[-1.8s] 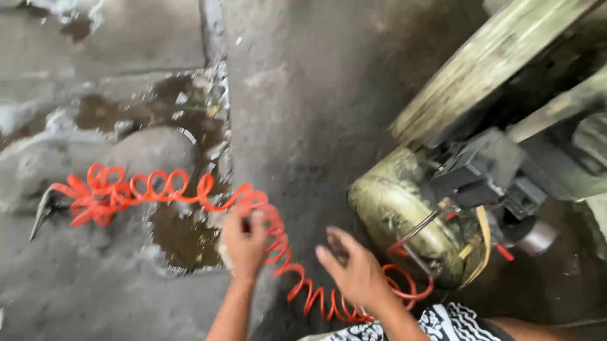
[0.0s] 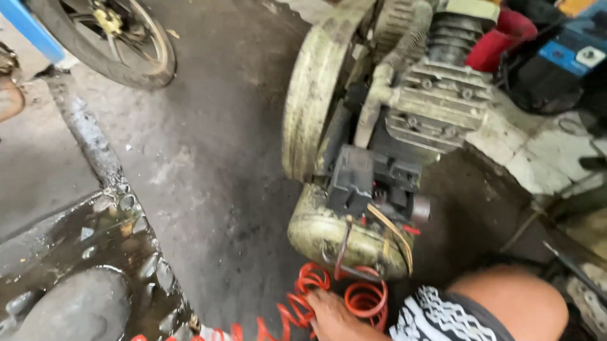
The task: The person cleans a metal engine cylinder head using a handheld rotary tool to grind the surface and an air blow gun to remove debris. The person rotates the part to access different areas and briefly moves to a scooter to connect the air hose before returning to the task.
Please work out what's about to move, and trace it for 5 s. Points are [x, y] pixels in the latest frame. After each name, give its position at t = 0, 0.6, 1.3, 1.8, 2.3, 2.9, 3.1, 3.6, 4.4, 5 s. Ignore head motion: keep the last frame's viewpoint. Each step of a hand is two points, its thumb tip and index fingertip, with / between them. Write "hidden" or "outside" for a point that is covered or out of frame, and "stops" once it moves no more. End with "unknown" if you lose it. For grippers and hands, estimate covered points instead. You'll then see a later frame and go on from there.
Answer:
metal air blow gun: hidden [206, 276] [512, 174] outside outside outside outside outside outside outside
orange coiled air hose: [303, 303] [176, 317] [381, 298] [466, 336] [392, 296] [427, 313] [422, 319] [405, 304] [463, 318] outside
metal engine cylinder head: [588, 294] [588, 294] [588, 294] [588, 294] [588, 294] [588, 294] [588, 294] [588, 294] [588, 294] [600, 289]
left hand: [408, 299]/[398, 306] outside [357, 296]/[323, 266] [337, 260]/[324, 243] [343, 218]/[332, 216] [400, 316]/[397, 297] [416, 309]/[423, 285] [358, 279]/[353, 276] [326, 203]/[318, 215] [599, 279]/[599, 269]
right hand: [315, 319]/[307, 302] [221, 260]/[225, 262] [579, 228]/[534, 163] outside outside unknown

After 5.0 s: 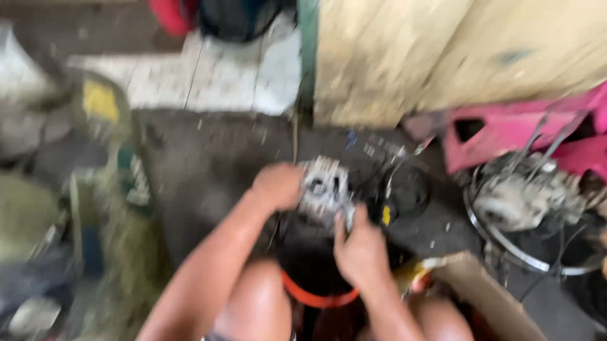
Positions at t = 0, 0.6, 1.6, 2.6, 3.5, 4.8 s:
metal air blow gun: [345, 212] [334, 213] [334, 212] [331, 208] [343, 220] [334, 240]
orange coiled air hose: [318, 299] [312, 300] [308, 304] [306, 301] [310, 307] [295, 323]
metal engine cylinder head: [322, 187] [329, 189] [327, 189] [329, 188] [329, 203] [329, 212]
left hand: [301, 192]/[301, 180] [320, 212]/[321, 172] [329, 212]/[327, 175] [331, 203]/[317, 162] [321, 220]/[319, 178] [310, 224]/[317, 187]
right hand: [340, 215]/[348, 211] [331, 223]/[338, 217] [331, 220]/[337, 216] [328, 215]/[335, 210] [339, 228]/[347, 221] [328, 248]/[335, 246]

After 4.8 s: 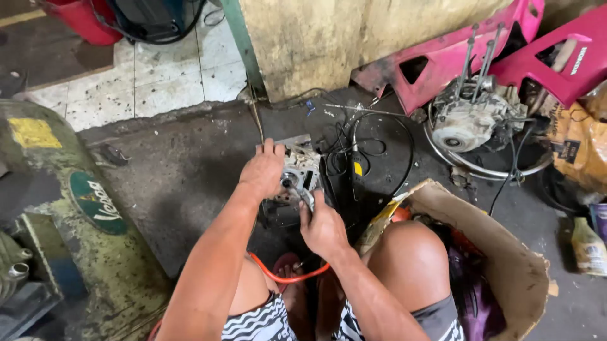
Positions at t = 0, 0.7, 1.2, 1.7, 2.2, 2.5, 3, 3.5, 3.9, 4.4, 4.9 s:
metal air blow gun: [304, 197] [314, 188] [306, 183] [305, 181] [320, 184] [309, 179] [295, 172] [302, 181] [305, 190] [304, 194] [312, 194]
orange coiled air hose: [287, 279] [291, 271] [286, 267] [284, 267] [293, 267] [285, 263] [282, 260] [285, 265] [283, 267] [282, 269] [288, 267]
metal engine cylinder head: [297, 174] [298, 166] [292, 163] [293, 163] [294, 157] [294, 157] [289, 157] [293, 163] [291, 168] [291, 172] [300, 168]
left hand: [281, 190]/[277, 153] [304, 176]/[282, 142] [301, 173]/[271, 135] [299, 172]/[272, 141] [292, 136]/[255, 143] [283, 137]/[267, 155] [278, 142]/[261, 151] [285, 142]/[267, 146] [288, 143]/[268, 149] [295, 144]/[269, 149] [303, 138]/[273, 143]
right hand: [300, 205]/[307, 202] [310, 196]/[316, 188] [299, 189]/[306, 182] [301, 191]/[309, 182] [313, 190]/[321, 179] [302, 183]/[311, 175] [292, 179]/[299, 172] [297, 186]/[305, 180] [299, 196]/[307, 187] [299, 200]/[306, 190] [307, 202]/[316, 189]

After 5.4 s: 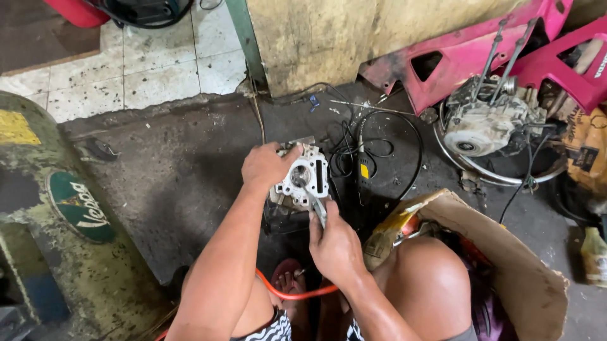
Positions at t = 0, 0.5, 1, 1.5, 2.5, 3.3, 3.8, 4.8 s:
metal air blow gun: [318, 208] [325, 209] [333, 211] [337, 216] [311, 208] [322, 207] [328, 204] [317, 209]
left hand: [302, 145]/[279, 146] [304, 148]/[279, 144] [306, 172]/[278, 144] [300, 170]/[289, 138] [298, 160]/[279, 139] [291, 144]/[271, 150] [302, 169]/[278, 145] [299, 163]/[281, 145]
right hand: [313, 216]/[320, 206] [319, 214]/[326, 204] [327, 222]/[331, 216] [331, 222]/[334, 212] [308, 215]/[316, 204] [316, 212]/[323, 201] [315, 210]/[323, 199] [312, 214]/[318, 203]

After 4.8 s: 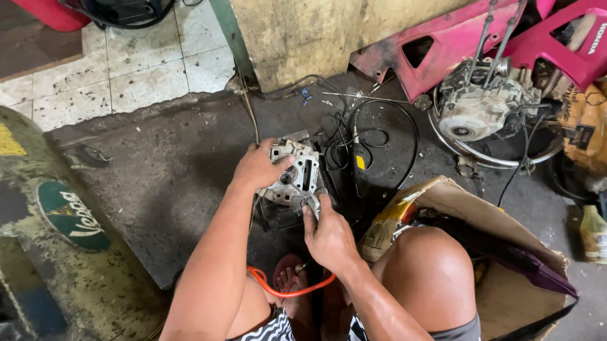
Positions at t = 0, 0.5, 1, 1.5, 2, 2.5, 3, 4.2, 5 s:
metal air blow gun: [312, 204] [322, 219] [310, 210] [311, 207] [353, 179] [365, 186] [351, 173] [298, 238] [300, 273]
orange coiled air hose: [286, 295] [298, 301] [280, 295] [284, 294] [277, 259] [275, 272] [277, 273] [275, 312] [269, 314]
metal engine cylinder head: [291, 173] [301, 166] [297, 162] [296, 159] [299, 160] [296, 160] [288, 164] stops
left hand: [291, 158]/[273, 140] [297, 173]/[275, 138] [289, 181]/[285, 148] [305, 155]/[273, 148] [311, 166]/[277, 147] [283, 178]/[269, 148] [281, 158]/[263, 161] [289, 168]/[267, 153] [290, 172]/[269, 154]
right hand: [306, 209]/[313, 198] [316, 224]/[320, 212] [301, 217]/[307, 209] [302, 213]/[310, 206] [343, 173]/[351, 170] [350, 179]/[357, 170] [328, 168]/[336, 153] [293, 229]/[300, 203] [302, 263]/[306, 262]

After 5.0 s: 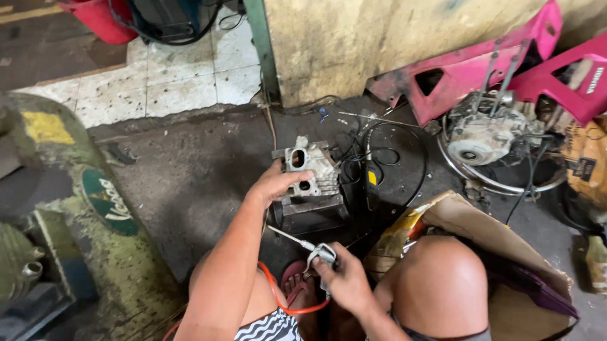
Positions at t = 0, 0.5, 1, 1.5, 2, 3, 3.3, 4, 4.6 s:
metal air blow gun: [321, 254] [325, 231] [290, 254] stops
orange coiled air hose: [283, 303] [281, 293] [262, 277] [262, 277] [262, 277] [262, 277] [262, 277] [262, 277] hidden
metal engine cylinder head: [309, 170] [310, 172] [310, 187] [314, 186] [310, 180] [306, 185] [307, 183] [311, 174] [321, 176]
black and yellow rotary tool with flexible shaft: [371, 183] [371, 183] [371, 183] [371, 183] [371, 183] [366, 176] [366, 180] [375, 140] [397, 146]
left hand: [311, 174]/[291, 159] [312, 169]/[288, 159] [315, 176]/[284, 164] [316, 171]/[292, 163] [312, 162]/[284, 161] [313, 155]/[288, 156] [313, 153]/[287, 157] [313, 152]/[290, 160] [327, 149]/[323, 135]
right hand: [315, 260]/[318, 260] [322, 232]/[329, 234] [327, 245]/[331, 248] [347, 252]/[355, 263] [378, 210]/[388, 215] [359, 188]/[370, 181] [349, 195]/[375, 186] [382, 146]/[365, 150] [394, 131]/[386, 147]

